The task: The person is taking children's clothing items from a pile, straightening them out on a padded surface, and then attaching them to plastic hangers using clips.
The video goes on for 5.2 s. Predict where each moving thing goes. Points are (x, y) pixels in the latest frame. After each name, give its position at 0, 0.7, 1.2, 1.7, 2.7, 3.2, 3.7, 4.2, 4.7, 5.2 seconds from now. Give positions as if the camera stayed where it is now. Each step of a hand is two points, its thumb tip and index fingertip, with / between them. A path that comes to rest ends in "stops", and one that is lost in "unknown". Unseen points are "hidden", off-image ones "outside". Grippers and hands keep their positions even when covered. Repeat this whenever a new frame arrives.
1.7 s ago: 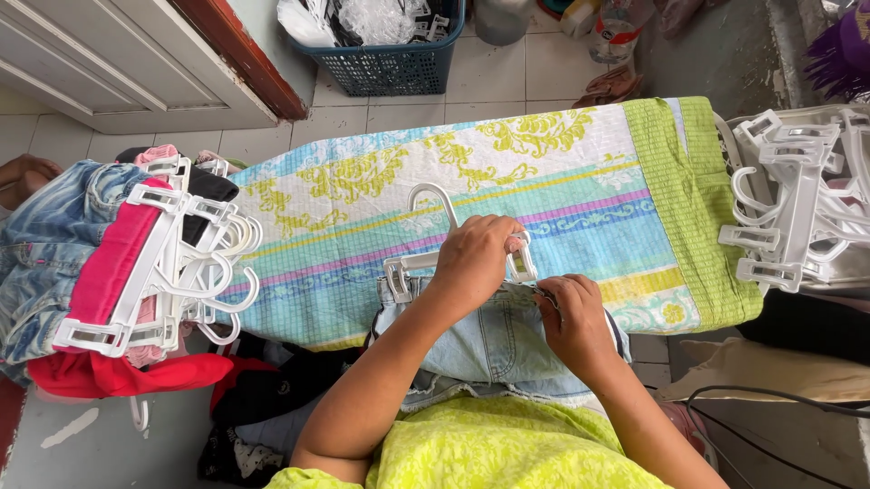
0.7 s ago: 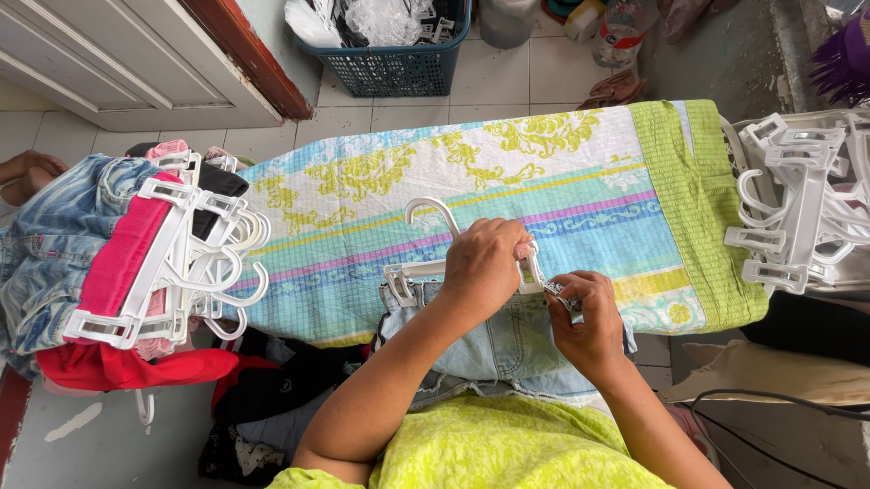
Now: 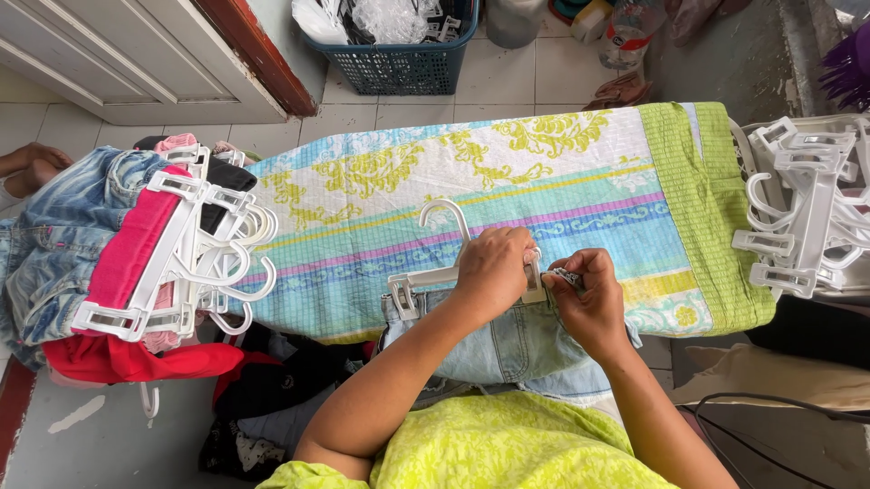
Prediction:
light blue denim skirt with striped sides: (506, 342) (503, 322) (504, 307) (514, 248) (515, 254) (519, 248) (514, 245) (516, 243) (500, 242) (497, 245)
white plastic clip hanger: (451, 272) (487, 250) (503, 189) (547, 304) (553, 317) (556, 324) (560, 330) (567, 327) (553, 328) (555, 332)
left hand: (530, 251)/(525, 256) (418, 292)/(397, 275) (384, 254)/(368, 238) (452, 321)/(453, 332) (446, 338)/(460, 346) (528, 306)/(525, 307) (569, 302)/(570, 264) (568, 306)/(575, 275) (579, 281)/(579, 265) (649, 276)/(634, 255)
right hand: (550, 276)/(572, 270) (567, 277)/(568, 242) (624, 215)/(627, 184) (608, 272)/(617, 248) (625, 289)/(606, 294) (610, 301)/(601, 313) (607, 306)/(596, 316) (621, 302)/(608, 311) (620, 295)/(609, 306) (617, 301)/(606, 319)

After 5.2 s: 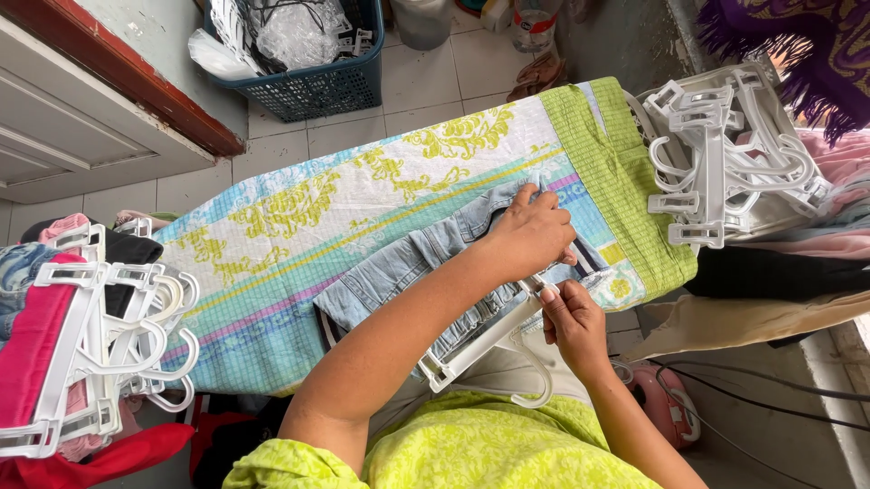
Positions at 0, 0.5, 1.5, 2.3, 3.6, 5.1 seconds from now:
light blue denim skirt with striped sides: (428, 258) (412, 271) (449, 266) (445, 267) (441, 270) (462, 322)
white plastic clip hanger: (500, 333) (504, 300) (511, 283) (514, 288) (513, 273) (466, 279)
left hand: (577, 258)/(560, 240) (510, 224)/(508, 207) (441, 336)/(425, 325) (440, 345)/(425, 339) (460, 366)/(462, 355) (397, 328)/(385, 314)
right hand: (550, 289)/(545, 309) (555, 250)/(547, 262) (482, 336)/(485, 341) (480, 341)/(480, 352) (487, 333)/(501, 353) (555, 298)/(555, 263)

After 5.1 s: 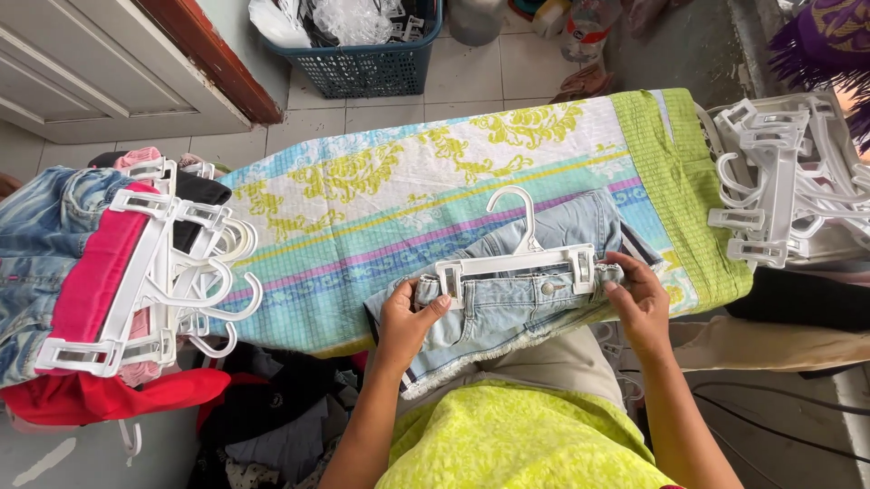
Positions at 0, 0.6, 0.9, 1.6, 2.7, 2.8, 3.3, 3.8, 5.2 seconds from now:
light blue denim skirt with striped sides: (514, 302) (509, 301) (482, 315) (541, 294) (543, 244) (535, 244) (502, 256) (489, 250) (492, 244)
white plastic clip hanger: (523, 259) (518, 253) (536, 249) (534, 263) (553, 263) (549, 287) (545, 325) (552, 329) (538, 331)
left hand: (452, 298)/(438, 284) (442, 297)/(435, 283) (447, 298)/(442, 285) (445, 298)/(444, 291) (436, 260)/(432, 258) (430, 312)/(440, 303) (490, 336)/(517, 335) (552, 284)/(557, 267) (609, 268)/(578, 238)
right hand: (610, 290)/(612, 257) (605, 265)/(606, 250) (480, 282)/(468, 263) (454, 285)/(444, 269) (641, 248)/(641, 243) (616, 257)/(623, 255) (609, 302)/(604, 293) (589, 299)/(581, 315) (587, 303)/(582, 316)

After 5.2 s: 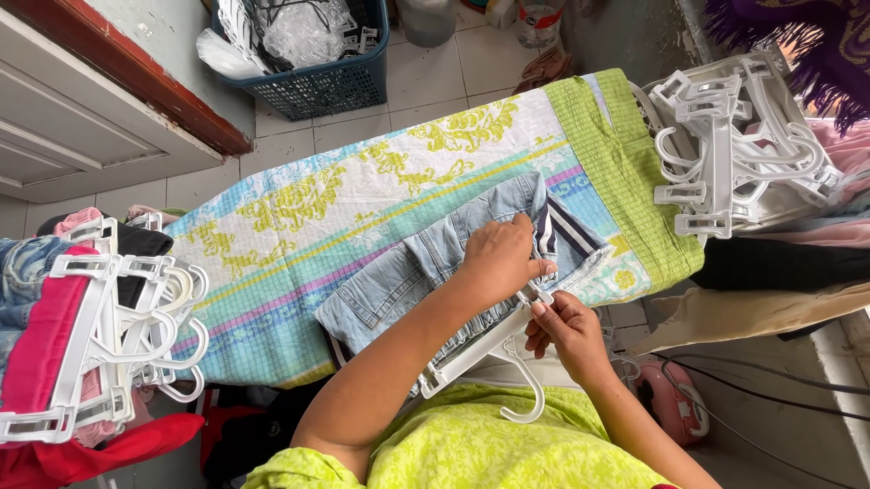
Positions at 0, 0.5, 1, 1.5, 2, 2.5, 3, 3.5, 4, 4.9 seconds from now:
light blue denim skirt with striped sides: (435, 258) (437, 261) (472, 259) (451, 277) (432, 293) (449, 312) (449, 320) (473, 308) (480, 295) (465, 323)
white plastic clip hanger: (492, 340) (491, 342) (508, 324) (506, 327) (469, 288) (450, 274) (452, 280) (461, 276) (469, 275) (486, 305)
left hand: (551, 268)/(520, 241) (551, 272)/(523, 259) (476, 267)/(478, 250) (455, 398)/(426, 347) (374, 350)/(391, 351) (377, 322)/(381, 319) (378, 334)/(379, 323) (377, 331)/(379, 318) (383, 321)/(381, 312) (367, 322)/(373, 314)
right hand: (536, 306)/(533, 318) (533, 305)/(530, 321) (549, 282)/(548, 298) (547, 277)/(544, 298) (505, 297)/(516, 265) (494, 283)/(505, 242) (514, 302)/(506, 246) (397, 318)/(377, 290) (391, 317)/(381, 292) (552, 326)/(566, 313)

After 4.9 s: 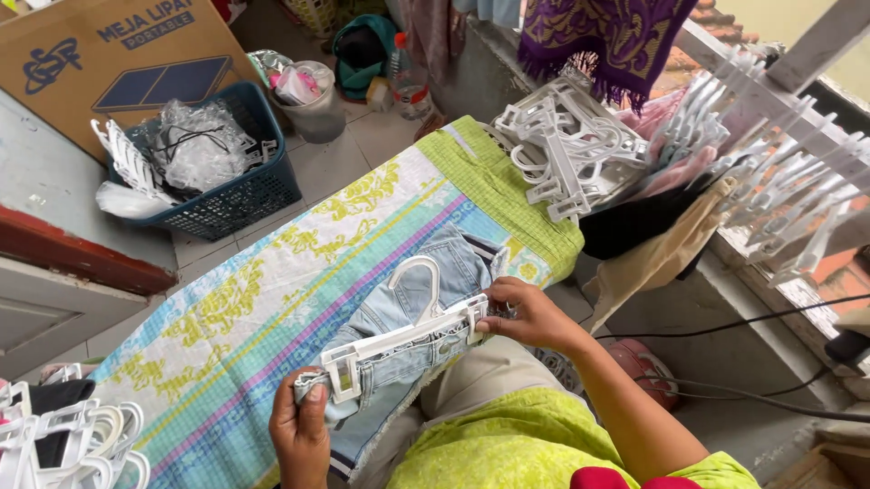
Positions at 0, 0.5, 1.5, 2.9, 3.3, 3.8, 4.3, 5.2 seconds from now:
light blue denim skirt with striped sides: (405, 353) (437, 347) (302, 333) outside outside outside outside outside
white plastic clip hanger: (419, 330) (455, 306) (272, 225) outside outside outside outside outside
left hand: (315, 387)/(321, 378) (345, 352)/(352, 352) (229, 480)/(222, 477) outside outside outside outside outside
right hand: (478, 327)/(489, 313) (520, 316)/(515, 292) (334, 208)/(343, 210) outside outside outside outside outside

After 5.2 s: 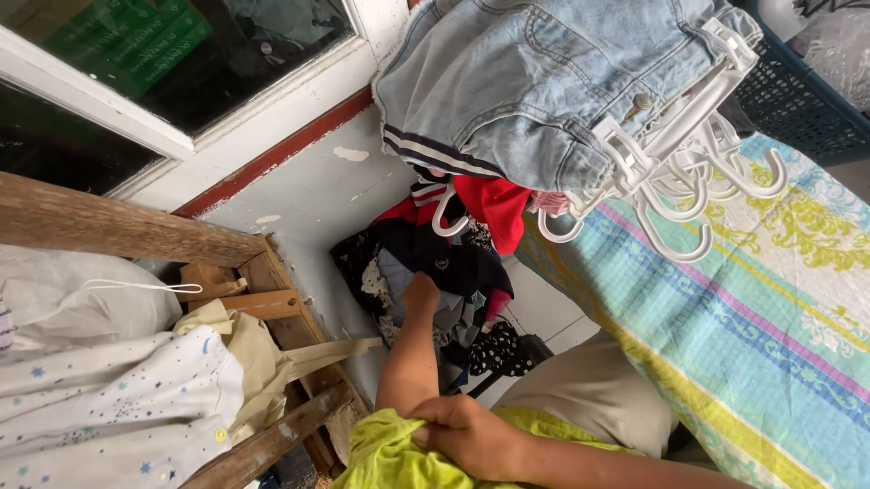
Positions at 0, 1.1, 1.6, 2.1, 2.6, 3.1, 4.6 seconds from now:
light blue ruffled skirt with black waistband: (401, 283) (401, 283) (403, 275) (404, 273) (375, 263) (333, 269) outside
left hand: (428, 288)/(421, 280) (427, 263)/(415, 293) (430, 262)/(420, 274) (414, 279)/(412, 285) (340, 258)/(335, 260) (271, 275)/(260, 279) outside
right hand: (412, 432)/(400, 440) (460, 462)/(460, 461) (535, 380)/(530, 382) (572, 364)/(565, 371) (587, 362)/(575, 364) (599, 374)/(584, 368) outside

